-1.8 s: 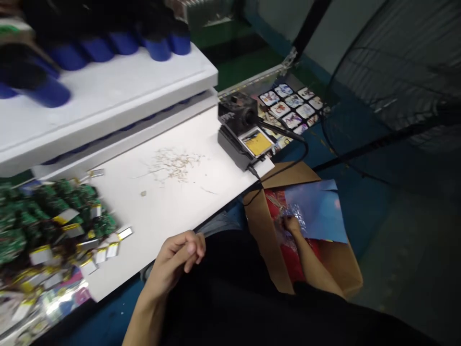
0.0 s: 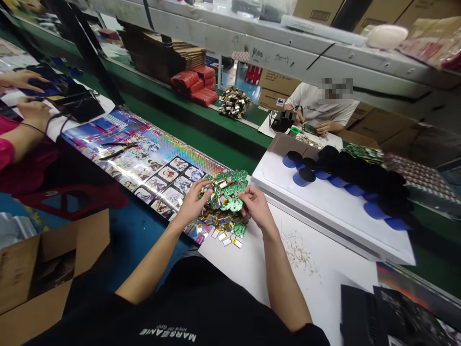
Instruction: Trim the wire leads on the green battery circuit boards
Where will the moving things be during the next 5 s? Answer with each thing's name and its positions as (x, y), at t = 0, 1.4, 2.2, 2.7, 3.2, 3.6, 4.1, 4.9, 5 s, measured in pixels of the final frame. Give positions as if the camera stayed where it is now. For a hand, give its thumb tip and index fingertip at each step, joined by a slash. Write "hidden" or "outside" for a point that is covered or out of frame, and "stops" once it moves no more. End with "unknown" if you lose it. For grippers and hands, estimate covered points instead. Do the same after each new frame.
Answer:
pile of green circuit boards with batteries: (222, 217) (222, 217) (222, 217) (222, 217) (222, 217) (222, 217) (225, 198) (205, 190) (204, 190)
green circuit board panel: (229, 191) hidden (244, 271) (242, 264) (277, 254) (272, 243) (268, 237) stops
green circuit board strip: hidden (287, 271) (271, 258) stops
green circuit board strip: hidden hidden hidden hidden hidden (290, 267) (274, 276) (262, 266) (268, 265)
right hand: (235, 190)/(245, 196) (284, 249)/(277, 267) (284, 234)/(281, 233) (297, 242)/(293, 245) (293, 253)/(280, 265) (299, 255)/(289, 269) (283, 262)/(274, 279) (266, 253)/(267, 271) (274, 250)/(270, 267)

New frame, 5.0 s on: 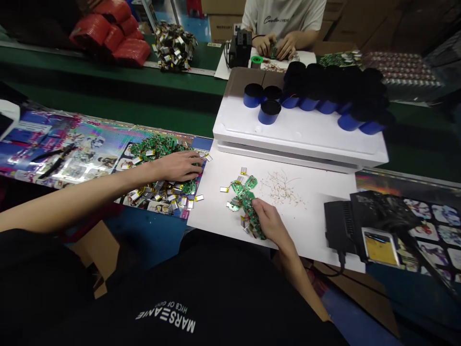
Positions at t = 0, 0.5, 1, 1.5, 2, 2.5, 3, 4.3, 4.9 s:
green circuit board panel: (243, 187) (243, 187) (243, 187) (241, 194) (240, 180) (227, 162) (230, 166) hidden hidden
green circuit board strip: (248, 207) (248, 207) (248, 207) (248, 207) (248, 207) (248, 207) (242, 198) (231, 198) (229, 166)
green circuit board strip: (251, 213) (233, 189) (237, 165) hidden hidden hidden hidden hidden hidden
left hand: (199, 176)/(198, 176) (234, 181)/(232, 184) (230, 153)/(217, 163) (226, 164)/(226, 158) (240, 179)/(237, 183) (227, 150)/(215, 163) (232, 164)/(233, 161) (212, 199)/(211, 197) (234, 158)/(228, 169)
right hand: (252, 199)/(254, 214) (241, 196)/(240, 194) (236, 159)/(236, 165) (251, 184)/(249, 176) (246, 174)/(256, 171) (232, 152)/(233, 167) (246, 212)/(252, 207) (246, 190)/(245, 198) (233, 156)/(235, 167)

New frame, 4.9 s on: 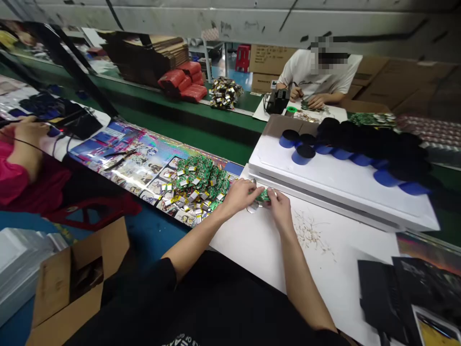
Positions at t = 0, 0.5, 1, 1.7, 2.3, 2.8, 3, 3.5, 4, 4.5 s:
green circuit board panel: hidden (183, 171) (181, 162) (266, 232) (271, 229) (267, 228) (256, 224) (259, 228) stops
green circuit board strip: (261, 195) (251, 193) (251, 193) hidden hidden hidden hidden hidden hidden hidden
green circuit board strip: hidden hidden hidden hidden hidden (280, 232) (284, 231) (289, 222) (280, 194) (262, 189)
left hand: (265, 188)/(256, 196) (187, 162)/(178, 162) (182, 155)/(171, 148) (262, 203)/(260, 212) (266, 207)/(262, 217) (264, 201)/(263, 216) (258, 197)/(254, 209) (270, 202)/(278, 196) (276, 189)/(265, 196) (271, 174)/(260, 185)
right hand: (265, 186)/(264, 196) (263, 205)/(261, 204) (256, 208)/(252, 209) (293, 227)/(283, 247) (279, 225)/(273, 241) (287, 218)/(273, 235) (291, 221)/(280, 235) (294, 233)/(287, 227) (271, 194)/(273, 195) (265, 179)/(264, 188)

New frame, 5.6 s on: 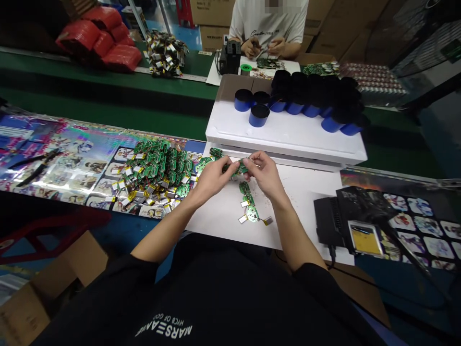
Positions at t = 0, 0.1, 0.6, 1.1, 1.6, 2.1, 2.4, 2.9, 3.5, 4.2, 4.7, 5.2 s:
green circuit board panel: (238, 167) (236, 164) (228, 167) hidden hidden hidden hidden hidden hidden hidden hidden hidden
green circuit board panel: hidden hidden hidden hidden hidden hidden hidden (147, 158) (207, 190) (233, 206) (246, 205) (241, 210)
green circuit board strip: (249, 202) (249, 202) (249, 202) (250, 199) (262, 204) (220, 165) (215, 168) hidden hidden hidden hidden hidden
left hand: (239, 163)/(231, 173) (238, 156)/(226, 167) (228, 154)/(224, 157) (246, 178)/(248, 178) (261, 200)/(252, 200) (232, 152)/(228, 164) (181, 141)/(185, 142) (140, 145)/(130, 142) (196, 174)/(188, 174) (227, 180)/(229, 181) (239, 181)/(240, 194) (233, 179)/(238, 195)
right hand: (242, 158)/(251, 163) (241, 152)/(246, 163) (233, 167)/(238, 167) (261, 220)/(258, 222) (266, 211)/(268, 197) (234, 156)/(231, 172) (233, 168)/(233, 165) (241, 185)/(239, 184) (229, 189)/(218, 195) (255, 202)/(258, 211) (256, 195)/(252, 211) (258, 190)/(248, 209)

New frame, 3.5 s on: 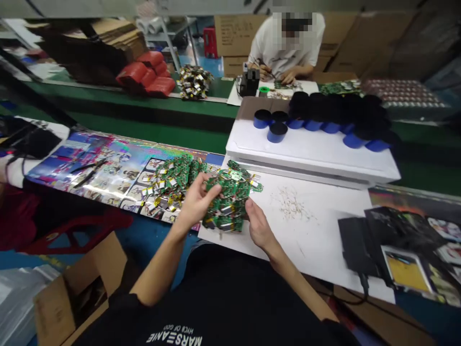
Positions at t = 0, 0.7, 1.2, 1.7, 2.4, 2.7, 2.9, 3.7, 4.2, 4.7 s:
green circuit board panel: (228, 200) (250, 218) (263, 218) (259, 222) (259, 224) (259, 224) (259, 224) (259, 224) (267, 214) (244, 182)
green circuit board strip: hidden hidden hidden (273, 215) (291, 203) (279, 190) (259, 181) hidden hidden hidden
left hand: (219, 184)/(210, 184) (245, 192)/(247, 193) (257, 194)/(257, 207) (251, 191)/(255, 207) (261, 182)/(261, 180) (272, 182)/(262, 191) (266, 170)/(252, 181) (245, 188)/(246, 189) (261, 210)/(258, 216) (246, 168)/(233, 182)
right hand: (248, 200)/(236, 206) (273, 215)/(276, 226) (274, 209)/(269, 224) (277, 204)/(265, 222) (290, 213)/(287, 208) (269, 189)/(268, 189) (265, 170)/(262, 180) (278, 220)/(276, 211) (272, 207)/(276, 204) (249, 177)/(246, 177)

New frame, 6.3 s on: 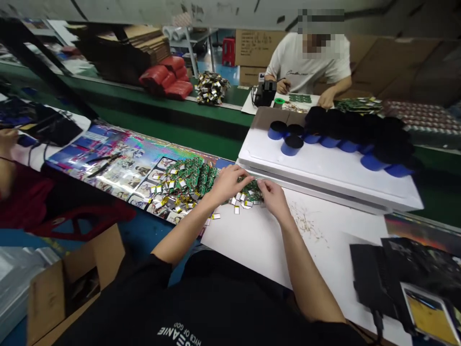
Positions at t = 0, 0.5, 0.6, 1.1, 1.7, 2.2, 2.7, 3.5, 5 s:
green circuit board panel: hidden (186, 173) (186, 171) (238, 207) (253, 219) (262, 219) (257, 229) (263, 235) (264, 225)
green circuit board strip: hidden hidden hidden hidden (281, 232) (297, 242) stops
left hand: (252, 177)/(248, 180) (186, 166)/(177, 162) (183, 165)/(170, 156) (238, 197)/(228, 186) (246, 191)/(245, 198) (254, 195)/(253, 201) (261, 197)/(259, 207) (295, 213)/(282, 211) (267, 205)/(268, 201)
right hand: (257, 180)/(257, 187) (265, 208)/(261, 208) (262, 210)/(258, 210) (257, 203)/(246, 214) (280, 220)/(278, 238) (276, 216)/(267, 228) (286, 213)/(271, 235) (284, 222)/(281, 223) (279, 212)/(286, 213)

